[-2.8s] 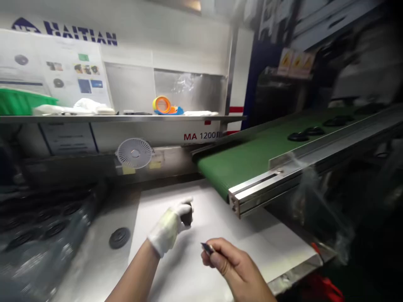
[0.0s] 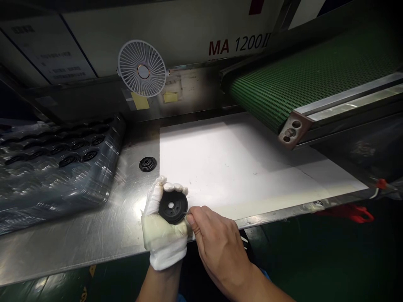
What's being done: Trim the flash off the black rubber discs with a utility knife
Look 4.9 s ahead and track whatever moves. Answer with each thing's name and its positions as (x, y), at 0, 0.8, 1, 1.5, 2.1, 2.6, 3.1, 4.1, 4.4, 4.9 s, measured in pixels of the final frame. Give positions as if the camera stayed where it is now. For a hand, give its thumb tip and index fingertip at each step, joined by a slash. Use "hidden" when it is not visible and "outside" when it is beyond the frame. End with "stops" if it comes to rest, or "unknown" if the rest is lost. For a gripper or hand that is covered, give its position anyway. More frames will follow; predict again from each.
utility knife: (188, 214) (184, 217) (187, 215) (183, 219) (183, 220) (182, 219) (184, 214) (186, 217) (182, 223) (182, 220)
left hand: (163, 184)/(162, 181) (162, 183)/(162, 178) (166, 188)/(172, 175) (164, 185)/(166, 175) (164, 186)/(166, 176) (164, 183)/(163, 178) (159, 180)/(163, 179) (164, 185)/(163, 183) (161, 185)/(160, 183) (161, 185)/(159, 183)
right hand: (193, 215)/(193, 226) (186, 220)/(186, 230) (191, 217)/(190, 227) (187, 220)/(187, 230) (188, 221)/(187, 232) (187, 220)/(186, 230) (190, 216)/(190, 226) (191, 218)/(190, 229) (189, 222)/(187, 234) (188, 221)/(187, 231)

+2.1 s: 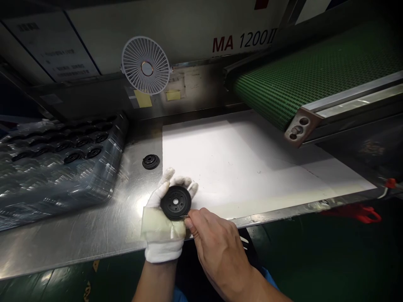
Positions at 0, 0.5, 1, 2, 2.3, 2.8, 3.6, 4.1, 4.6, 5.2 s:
utility knife: (187, 217) (187, 216) (188, 211) (191, 214) (186, 220) (187, 217) (187, 218) (186, 219) (224, 230) hidden
black rubber disc: (176, 202) (175, 203) (173, 202) (176, 206) (173, 205) (175, 204) (175, 205) (173, 204) (174, 228) hidden
left hand: (168, 183)/(171, 173) (169, 180)/(167, 176) (164, 177)/(167, 176) (168, 182)/(167, 180) (165, 182)/(164, 180) (165, 182)/(163, 180) (169, 184)/(173, 174) (166, 183)/(164, 178) (162, 199)/(164, 191) unknown
right hand: (192, 218)/(191, 229) (191, 217)/(190, 227) (195, 213)/(194, 223) (196, 215)/(194, 226) (194, 219)/(192, 231) (192, 218)/(191, 228) (193, 218)/(191, 229) (191, 221)/(188, 231) (207, 225)/(209, 234) unknown

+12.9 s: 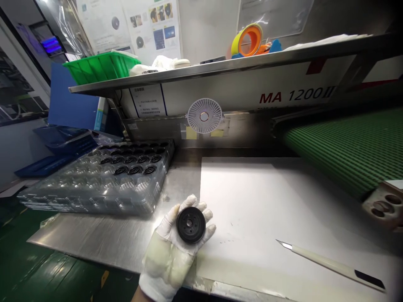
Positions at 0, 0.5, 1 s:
black rubber disc: (191, 225) (193, 225) (223, 243)
left hand: (179, 209)/(192, 198) (181, 211)/(194, 199) (212, 224)/(221, 213)

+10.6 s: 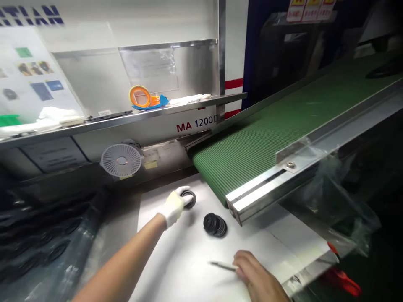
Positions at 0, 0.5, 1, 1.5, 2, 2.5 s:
black rubber disc: (188, 199) outside outside outside outside outside
left hand: (193, 197)/(192, 191) outside outside outside outside outside

